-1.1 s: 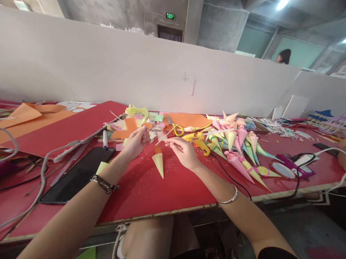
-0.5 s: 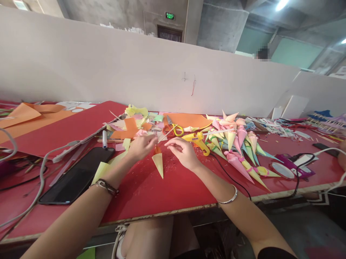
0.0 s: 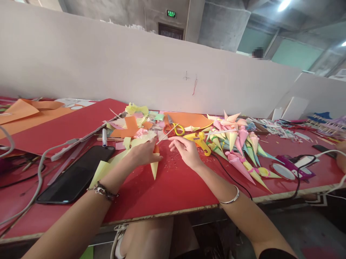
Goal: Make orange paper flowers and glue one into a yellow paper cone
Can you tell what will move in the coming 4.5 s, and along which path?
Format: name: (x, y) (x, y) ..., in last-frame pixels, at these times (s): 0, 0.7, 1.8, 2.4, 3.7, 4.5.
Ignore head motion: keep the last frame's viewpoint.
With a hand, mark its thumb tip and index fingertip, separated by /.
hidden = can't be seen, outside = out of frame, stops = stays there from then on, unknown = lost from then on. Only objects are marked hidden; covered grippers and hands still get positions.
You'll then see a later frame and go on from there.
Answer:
yellow paper cone with orange flower: (155, 164) (163, 145) stops
small pink paper piece: (171, 140) (178, 133) (171, 139) (172, 140) (172, 141) (172, 146)
left hand: (161, 156)/(158, 140) (162, 147)/(168, 138) (162, 148)/(167, 130) (161, 146)/(166, 130) (164, 147)/(167, 133) (164, 149)/(167, 134)
right hand: (174, 142)/(169, 143) (180, 136)/(175, 133) (175, 142)/(166, 138) (172, 144)/(170, 138) (173, 145)/(172, 142) (174, 149)/(171, 148)

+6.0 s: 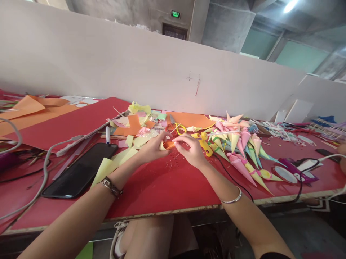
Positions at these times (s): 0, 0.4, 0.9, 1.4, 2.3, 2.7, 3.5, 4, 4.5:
yellow paper cone with orange flower: (166, 146) (166, 145) (164, 148) (163, 146) (169, 154) (165, 147) (165, 141) (164, 140) (167, 143)
left hand: (168, 150)/(171, 140) (173, 147)/(175, 139) (174, 146)/(176, 136) (172, 142)/(173, 136) (175, 148)/(177, 146) (176, 146)/(173, 144) (174, 140)/(172, 146) (173, 142)/(169, 147) (176, 144)/(172, 149)
right hand: (176, 144)/(172, 143) (175, 143)/(172, 138) (175, 143)/(170, 133) (172, 145)/(171, 135) (175, 143)/(173, 143) (179, 139)/(176, 139) (176, 142)/(172, 141) (174, 144)/(171, 145) (178, 141)/(172, 139)

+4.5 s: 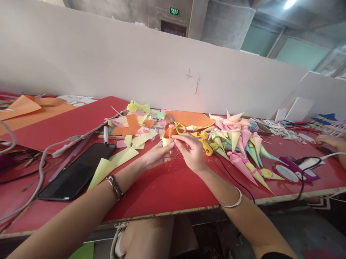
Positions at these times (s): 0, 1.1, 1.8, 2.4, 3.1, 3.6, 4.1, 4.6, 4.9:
yellow paper cone with orange flower: (167, 142) (169, 144) (164, 140) (163, 139) (166, 141) (167, 142) (160, 136) (160, 136) (166, 141)
small pink paper piece: (174, 140) (173, 140) (172, 142) (173, 143) (175, 139) (173, 140) (171, 172) (169, 170) (176, 141)
left hand: (176, 143)/(172, 149) (179, 149)/(171, 153) (173, 141)/(169, 145) (172, 139)/(167, 145) (174, 144)/(170, 147) (176, 145)/(171, 148) (169, 135)/(166, 142) (171, 138)/(169, 141) (175, 145)/(169, 147)
right hand: (177, 141)/(171, 139) (175, 142)/(172, 141) (173, 144)/(171, 144) (175, 145)/(175, 148) (177, 140)/(174, 140) (177, 140)/(172, 141) (175, 154)/(172, 155) (170, 172)/(170, 172) (177, 140)/(178, 141)

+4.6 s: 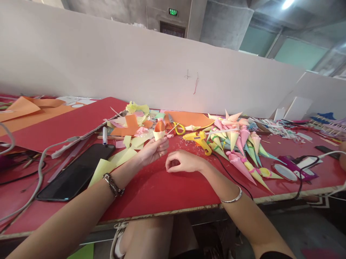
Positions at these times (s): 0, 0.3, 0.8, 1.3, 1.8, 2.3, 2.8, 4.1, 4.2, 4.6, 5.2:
yellow paper cone with orange flower: (159, 136) (165, 141) (167, 143) (167, 144) (161, 138) (161, 139) (161, 139) (166, 145) (166, 145) (168, 146) (161, 139)
small pink paper piece: (168, 170) (174, 141) (172, 139) (172, 141) (171, 140) (171, 141) (174, 137) (171, 142) stops
left hand: (169, 138)/(168, 141) (174, 145)/(168, 148) (175, 148)/(168, 150) (177, 150)/(168, 152) (171, 141)/(164, 144) (172, 141)/(165, 145) (171, 139)/(168, 144) (173, 148)/(173, 154) (174, 150)/(173, 154) (175, 153)/(173, 158) (171, 140)/(166, 146)
right hand: (168, 172)/(169, 172) (175, 140)/(176, 141) (173, 141)/(172, 141) (172, 142)/(175, 143) (174, 141)/(170, 140) (173, 143)/(169, 142) (178, 138)/(171, 138) (173, 142)/(170, 143) (172, 143)/(170, 143) (171, 145)/(172, 132) (172, 144)/(168, 142)

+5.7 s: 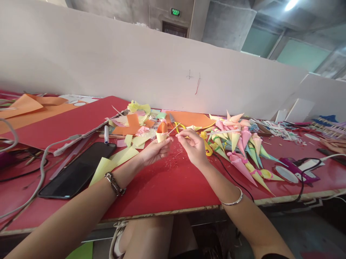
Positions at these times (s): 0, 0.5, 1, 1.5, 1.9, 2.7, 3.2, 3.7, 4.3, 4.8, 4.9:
yellow paper cone with orange flower: (162, 137) (163, 140) (163, 139) (166, 142) (166, 143) (166, 145) (166, 147) (162, 138) (162, 139) (156, 135) (156, 135)
small pink paper piece: (177, 135) (177, 136) (178, 134) (181, 133) (179, 137) (172, 142) (173, 139) (175, 136) (173, 140) stops
left hand: (173, 140)/(169, 144) (174, 141)/(170, 145) (174, 141)/(170, 146) (175, 146)/(173, 149) (175, 146)/(173, 150) (172, 150)/(170, 156) (174, 156)/(171, 160) (172, 139)/(169, 145) (174, 140)/(166, 145) (167, 132)/(165, 140) (166, 132)/(164, 140)
right hand: (180, 137)/(176, 138) (178, 136)/(179, 137) (181, 134)/(177, 133) (183, 133)/(180, 131) (179, 136)/(180, 136) (173, 144)/(172, 143) (171, 145)/(173, 136) (175, 140)/(173, 136) (174, 142)/(172, 143) stops

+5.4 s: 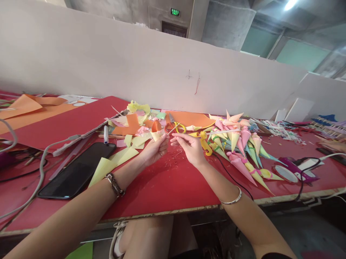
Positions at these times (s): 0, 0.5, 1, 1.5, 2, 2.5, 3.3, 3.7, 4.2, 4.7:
yellow paper cone with orange flower: (158, 136) (162, 137) (165, 144) (165, 146) (165, 146) (165, 147) (169, 139) (166, 136) stops
left hand: (168, 133)/(164, 141) (170, 139)/(171, 143) (170, 145)/(172, 153) (170, 148)/(169, 157) (171, 157)/(175, 159) (168, 165)/(170, 162) (175, 144)/(168, 151) (173, 140)/(166, 146) (172, 139)/(167, 145) (172, 140)/(173, 145)
right hand: (176, 138)/(173, 136) (178, 136)/(178, 137) (178, 137)/(177, 136) (174, 142)/(175, 141) (172, 143)/(173, 143) (169, 146)/(173, 140) (175, 139)/(176, 133) (174, 142)/(170, 141) (178, 139)/(176, 141) (179, 136)/(182, 138)

